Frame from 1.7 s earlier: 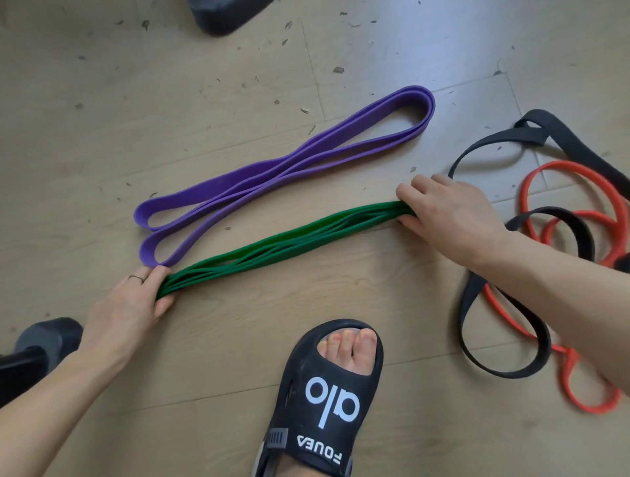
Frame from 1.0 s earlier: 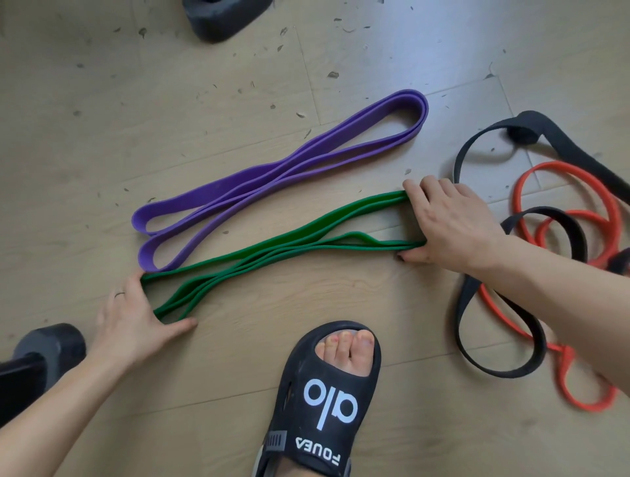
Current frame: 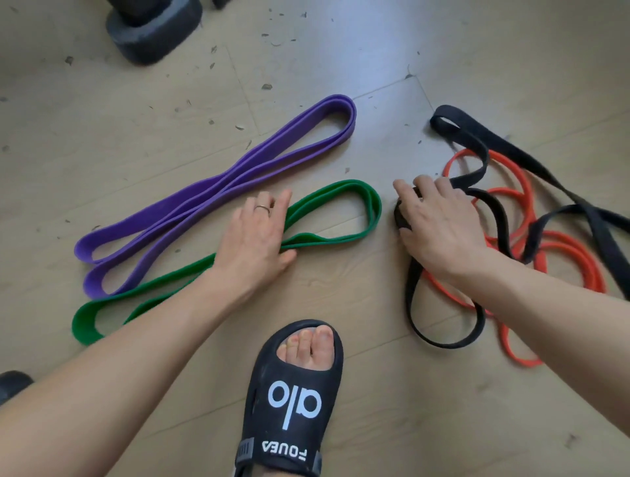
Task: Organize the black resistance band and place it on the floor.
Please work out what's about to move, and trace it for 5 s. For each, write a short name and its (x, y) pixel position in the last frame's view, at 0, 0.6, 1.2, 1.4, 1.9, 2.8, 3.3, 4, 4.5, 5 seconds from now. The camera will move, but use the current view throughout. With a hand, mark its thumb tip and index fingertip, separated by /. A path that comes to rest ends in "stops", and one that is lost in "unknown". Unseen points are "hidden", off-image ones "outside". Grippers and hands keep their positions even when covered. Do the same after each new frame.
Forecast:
green resistance band: (222, 264) (308, 222) (303, 363) stops
black resistance band: (482, 197) (508, 205) hidden hidden hidden hidden hidden hidden hidden hidden
left hand: (297, 249)/(285, 190) (324, 258)/(300, 184) unknown
right hand: (407, 225)/(403, 184) (491, 222)/(493, 211) unknown

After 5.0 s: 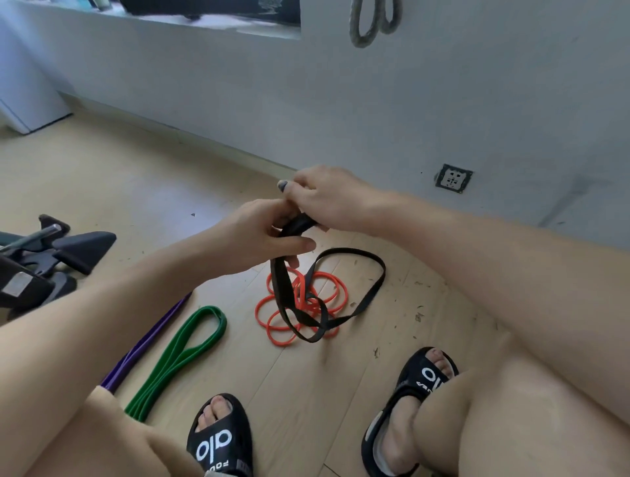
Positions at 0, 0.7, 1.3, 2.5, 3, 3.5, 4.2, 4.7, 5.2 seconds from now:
black resistance band: (290, 270) (316, 256) (302, 216) (298, 192) (296, 198) (294, 191) (296, 189) (301, 189) (297, 200)
left hand: (311, 244)/(317, 231) (315, 216)/(310, 212) (312, 242)/(300, 243) (298, 224)/(282, 224) (277, 230)/(275, 226) (277, 221)/(270, 216) (275, 242)/(259, 246) (267, 191)/(268, 224) (258, 206)/(264, 222)
right hand: (280, 181)/(293, 207) (311, 163)/(313, 217) (323, 91)/(331, 122) (290, 122)/(350, 159) (300, 145)/(344, 181) (302, 157)/(329, 203) (305, 136)/(334, 160) (338, 162)/(357, 179) (332, 158)/(354, 172)

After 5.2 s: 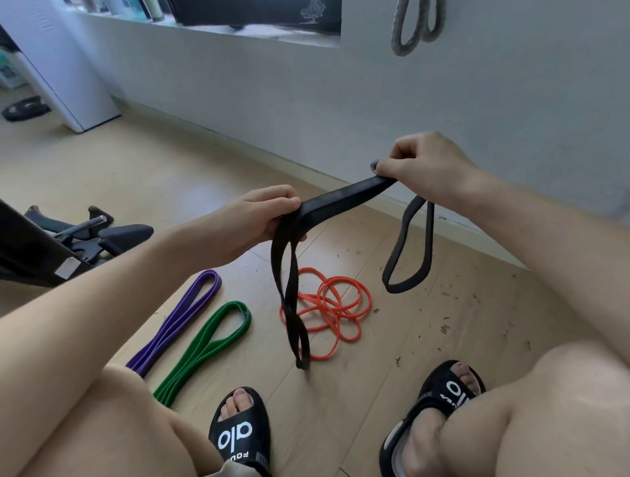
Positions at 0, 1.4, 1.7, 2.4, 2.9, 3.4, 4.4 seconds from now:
black resistance band: (335, 202) (328, 201) (326, 195) (336, 190) (348, 203) (343, 195) (350, 210)
left hand: (297, 205)/(302, 221) (322, 230)/(307, 227) (322, 233)/(314, 229) (315, 226)/(299, 226) (334, 211)/(331, 221) (314, 237)/(294, 242) (315, 217)/(301, 231)
right hand: (371, 162)/(392, 176) (324, 171)/(345, 192) (334, 157)/(346, 182) (377, 146)/(380, 157) (334, 175)/(340, 215) (345, 168)/(370, 190) (340, 177)/(346, 211)

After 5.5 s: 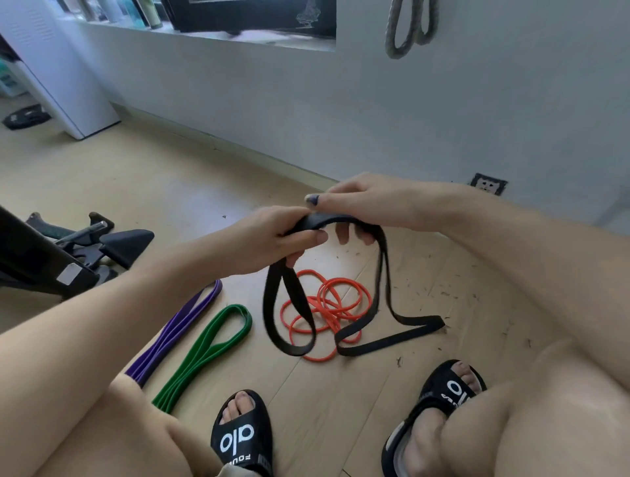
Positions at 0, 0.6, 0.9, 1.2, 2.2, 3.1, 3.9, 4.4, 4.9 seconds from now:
black resistance band: (354, 224) (349, 217) (354, 241) (339, 217) (357, 212) (371, 261) (373, 272) (376, 271) (390, 268)
left hand: (323, 235)/(307, 249) (316, 252)/(300, 251) (322, 250)/(324, 247) (297, 238)/(302, 261) (277, 230)/(283, 237) (301, 233)/(300, 236) (300, 232)/(296, 226) (282, 246)/(281, 236) (269, 224)/(282, 227)
right hand: (303, 196)/(316, 225) (333, 198)/(358, 224) (310, 215)/(335, 237) (321, 204)/(347, 221) (344, 196)/(361, 215) (323, 218)/(332, 230) (310, 227)/(317, 247) (327, 206)/(334, 232) (345, 200)/(349, 223)

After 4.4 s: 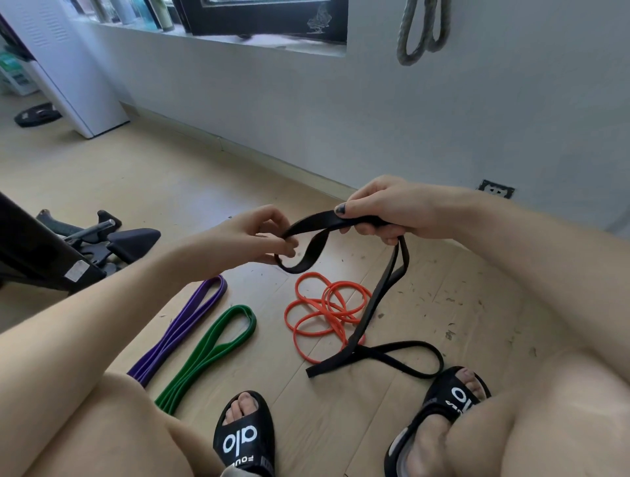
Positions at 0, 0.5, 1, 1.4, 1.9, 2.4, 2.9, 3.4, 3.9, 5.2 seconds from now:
black resistance band: (386, 275) (399, 273) (394, 274) (388, 276) (382, 270) (350, 282) (360, 280) (344, 238) (339, 270) (333, 205)
left hand: (293, 249)/(291, 239) (280, 227)/(293, 230) (277, 214)/(284, 199) (325, 256)/(325, 245) (294, 208)/(266, 224) (311, 278)/(314, 242) (327, 241)/(313, 240) (251, 287)/(241, 287) (312, 252)/(316, 238) (300, 214)/(305, 216)
right hand: (338, 210)/(344, 236) (355, 205)/(359, 227) (347, 205)/(350, 227) (329, 224)/(336, 247) (362, 256)/(365, 244) (326, 244)/(320, 231) (346, 255)/(339, 236) (376, 244)/(374, 224) (331, 233)/(320, 210) (352, 219)/(346, 196)

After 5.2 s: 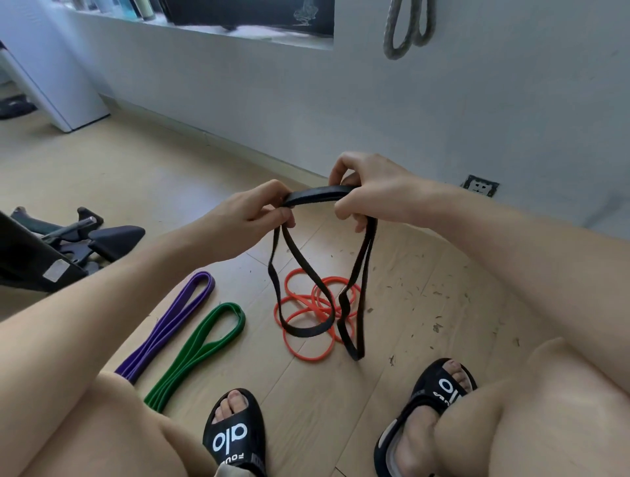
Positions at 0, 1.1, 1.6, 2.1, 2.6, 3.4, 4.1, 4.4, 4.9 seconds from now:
black resistance band: (320, 200) (320, 204) (317, 201) (318, 256) (323, 247) (304, 240) (309, 247) (307, 246) (293, 232)
left hand: (287, 209)/(292, 211) (290, 241)/(287, 250) (284, 249)/(282, 255) (305, 260)/(311, 244) (352, 259)/(335, 247) (321, 251)/(311, 240) (329, 259)/(322, 248) (328, 246)/(325, 245) (309, 243)/(306, 239)
right hand: (339, 214)/(333, 191) (323, 207)/(327, 189) (331, 211)/(325, 199) (307, 182)/(307, 174) (299, 153)/(298, 158) (323, 142)/(326, 145) (306, 143)/(308, 145) (312, 139)/(315, 145) (327, 151)/(328, 147)

